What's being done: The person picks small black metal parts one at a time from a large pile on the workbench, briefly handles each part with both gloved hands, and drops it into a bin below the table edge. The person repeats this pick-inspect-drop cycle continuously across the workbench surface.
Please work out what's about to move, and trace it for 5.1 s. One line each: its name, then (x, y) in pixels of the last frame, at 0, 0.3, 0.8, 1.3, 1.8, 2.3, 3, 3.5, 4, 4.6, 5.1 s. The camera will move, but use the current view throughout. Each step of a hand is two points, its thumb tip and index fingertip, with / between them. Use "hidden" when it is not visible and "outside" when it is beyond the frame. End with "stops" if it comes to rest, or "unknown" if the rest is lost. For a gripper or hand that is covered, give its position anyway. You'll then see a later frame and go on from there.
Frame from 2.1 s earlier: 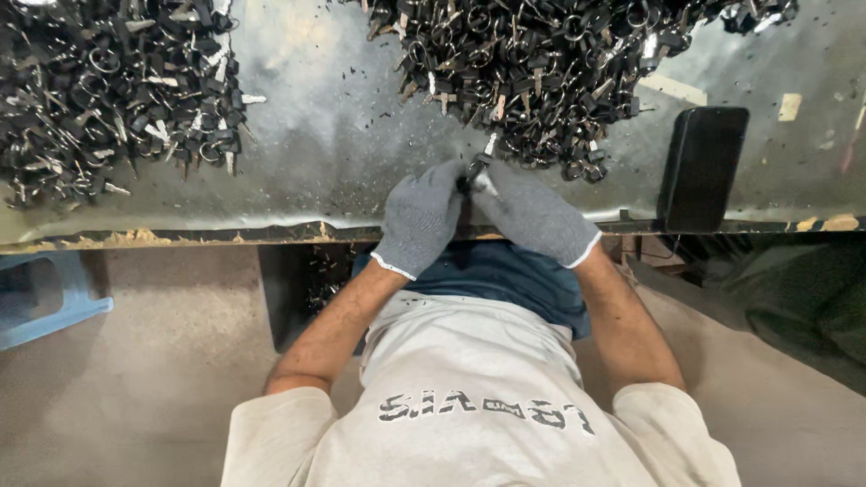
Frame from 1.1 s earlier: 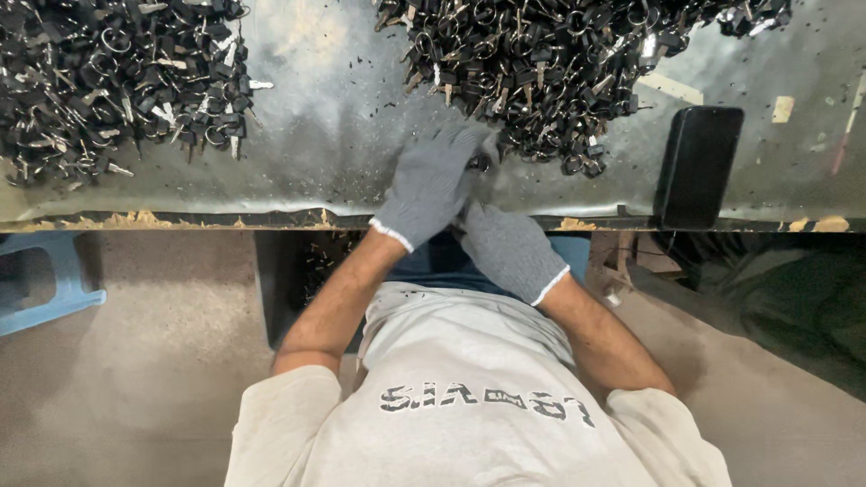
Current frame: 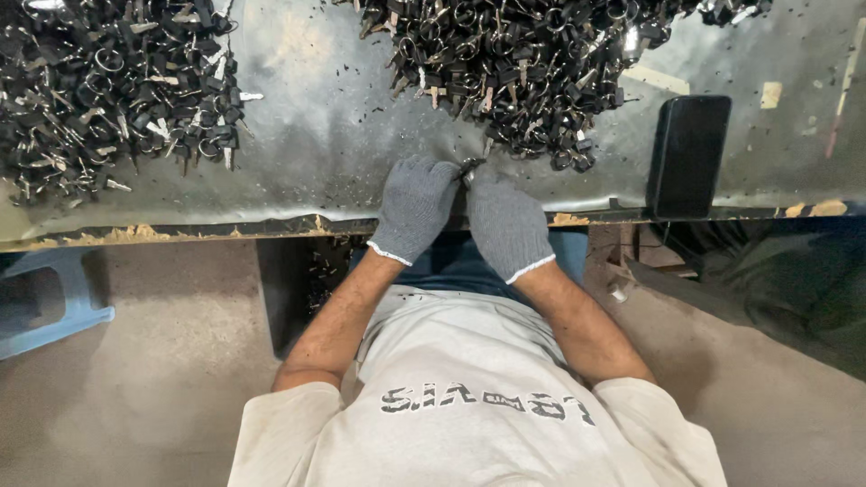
black-headed keys on ring: (470, 168) (269, 114) hidden hidden hidden hidden hidden hidden hidden hidden hidden
left hand: (454, 182)/(455, 172) (434, 143)/(430, 128) (473, 179)/(471, 157) (452, 187)/(458, 172) (453, 191)/(455, 163) (454, 190)/(452, 172) (454, 183)/(454, 174) (458, 183)/(454, 164) (457, 190)/(457, 173) (460, 187)/(460, 164) (455, 188)/(461, 172)
right hand: (474, 189)/(486, 175) (476, 207)/(489, 169) (488, 202)/(504, 165) (483, 192)/(492, 167) (481, 192)/(493, 176) (483, 191)/(494, 151) (473, 216)/(484, 190) (480, 200)/(495, 152) (478, 204)/(492, 171) (490, 188)/(499, 167) (488, 187)/(492, 163)

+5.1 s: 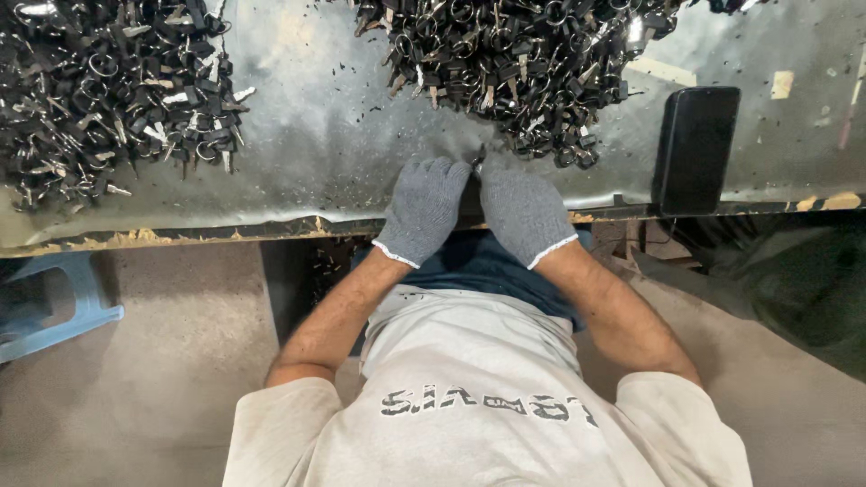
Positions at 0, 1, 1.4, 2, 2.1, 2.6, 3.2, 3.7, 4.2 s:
black-headed keys on ring: (476, 162) (478, 167) (476, 167) (482, 174) (480, 170) (216, 181) stops
black-headed keys on ring: hidden hidden hidden hidden hidden hidden (487, 140) (466, 170) (471, 166)
left hand: (456, 185)/(462, 169) (457, 194)/(468, 169) (458, 194)/(458, 177) (461, 199)/(454, 196) (458, 194)/(449, 194) (504, 146)/(495, 131) (480, 153)/(480, 131) (448, 183)/(446, 162) (448, 189)/(454, 171)
right hand: (489, 184)/(493, 159) (487, 200)/(496, 185) (488, 196)/(503, 177) (492, 198)/(502, 182) (492, 194)/(499, 181) (487, 221)/(501, 194) (486, 223)/(498, 191) (474, 198)/(490, 144) (478, 188)/(491, 161)

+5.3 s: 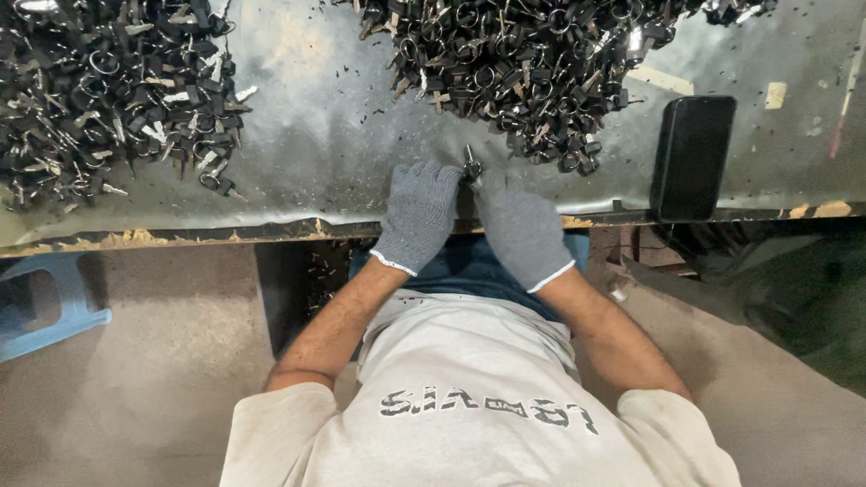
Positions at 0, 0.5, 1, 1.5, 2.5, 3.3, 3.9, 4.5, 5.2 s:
black-headed keys on ring: (471, 168) (472, 162) (468, 164) (466, 186) (469, 182) (472, 182) (468, 179) hidden hidden
left hand: (452, 193)/(457, 177) (451, 192)/(458, 172) (450, 191)/(457, 165) (451, 199)/(448, 189) (454, 206)/(447, 201) (454, 201)/(448, 197) (458, 206)/(442, 210) (447, 187)/(452, 166) (453, 189)/(457, 174)
right hand: (486, 193)/(501, 181) (481, 190)/(488, 162) (471, 194)/(483, 177) (487, 212)/(497, 191) (481, 200)/(493, 184) (487, 221)/(498, 192) (481, 204)/(491, 165) (491, 204)/(512, 177) (489, 191)/(493, 179)

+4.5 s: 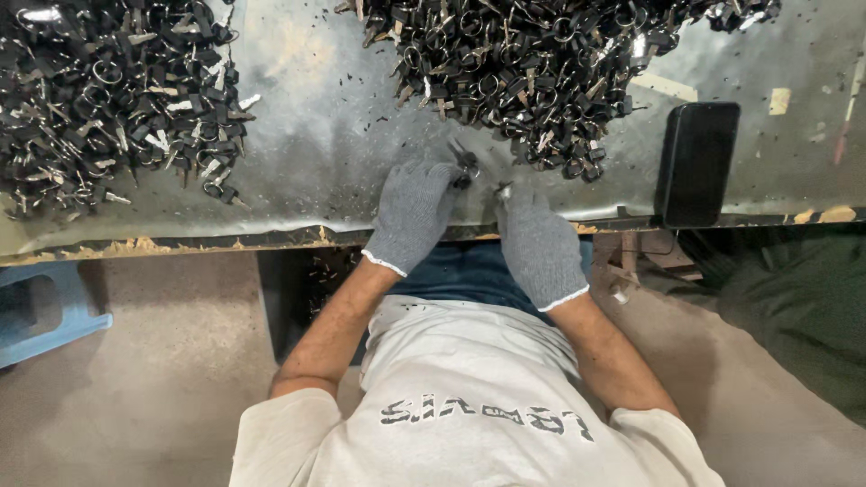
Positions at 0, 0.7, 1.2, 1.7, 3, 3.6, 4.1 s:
black-headed keys on ring: (464, 166) (466, 161) (468, 168) (470, 174) (472, 184) stops
left hand: (449, 194)/(454, 173) (456, 196)/(459, 180) (454, 191)/(451, 182) (454, 199)/(457, 184) (452, 204)/(449, 195) (457, 212)/(447, 213) (457, 216)/(452, 216)
right hand: (494, 210)/(514, 183) (491, 197)/(495, 185) (492, 200)/(497, 183) (482, 203)/(494, 179) (486, 214)/(496, 186) (484, 213)/(494, 196) (476, 215)/(491, 199)

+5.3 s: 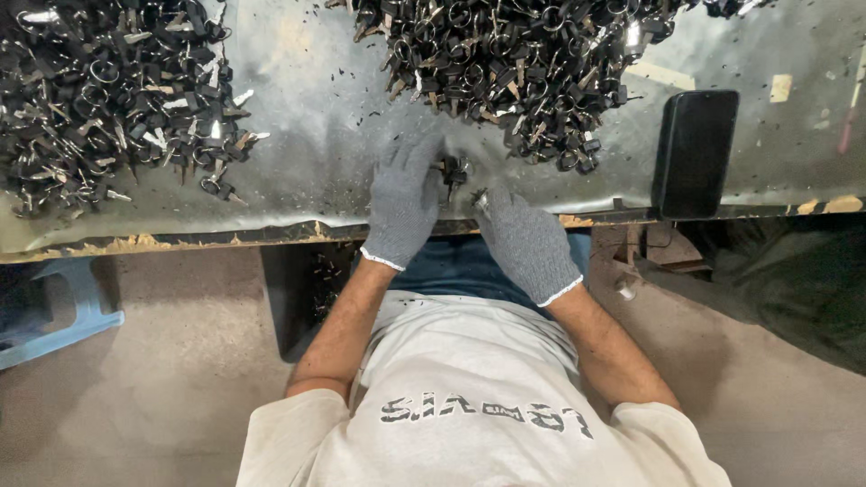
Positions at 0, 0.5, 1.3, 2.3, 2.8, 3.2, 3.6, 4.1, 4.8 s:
black-headed keys on ring: (452, 173) (458, 161) (468, 163) (469, 173) hidden hidden hidden hidden hidden
left hand: (430, 174)/(434, 134) (448, 190)/(449, 168) (450, 195)/(456, 179) (454, 197)/(452, 188) (459, 161)/(467, 131) (452, 179)/(475, 149) (454, 186)/(454, 168) (455, 195)/(459, 177) (451, 191)/(452, 166)
right hand: (478, 216)/(497, 193) (490, 211)/(508, 194) (475, 196)/(489, 159) (480, 204)/(487, 183) (457, 235)/(467, 206) (453, 239)/(466, 216) (491, 203)/(507, 183) (483, 199)/(490, 189) (478, 187)/(489, 175)

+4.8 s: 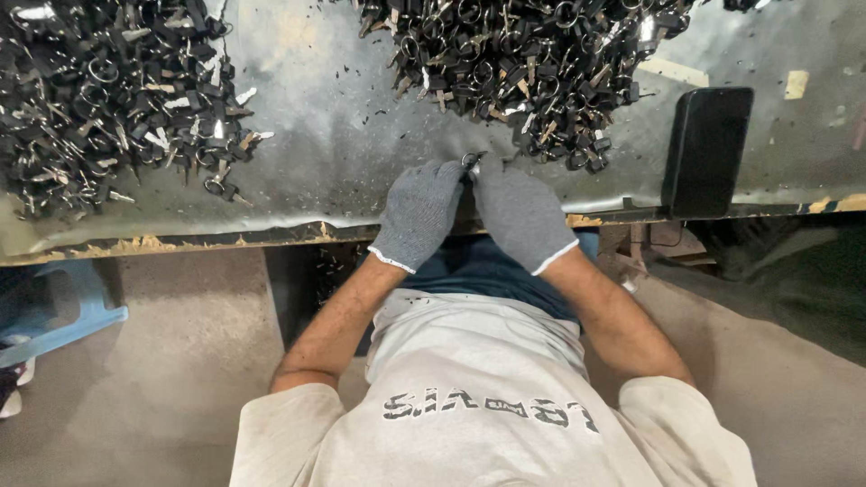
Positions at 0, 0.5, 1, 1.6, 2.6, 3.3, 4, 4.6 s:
black-headed keys on ring: (471, 164) (474, 166) (478, 173) (334, 143) (250, 96) stops
left hand: (456, 189)/(458, 163) (457, 190)/(457, 159) (462, 198)/(456, 195) (428, 164)/(421, 167) (460, 184)/(453, 170) (455, 180)/(452, 153) (453, 187)/(451, 156) (456, 192)/(453, 170)
right hand: (484, 184)/(494, 172) (476, 190)/(489, 170) (495, 201)/(502, 185) (487, 199)/(500, 179) (475, 196)/(492, 176) (486, 188)/(490, 170) (490, 185)/(500, 166) (483, 186)/(492, 144)

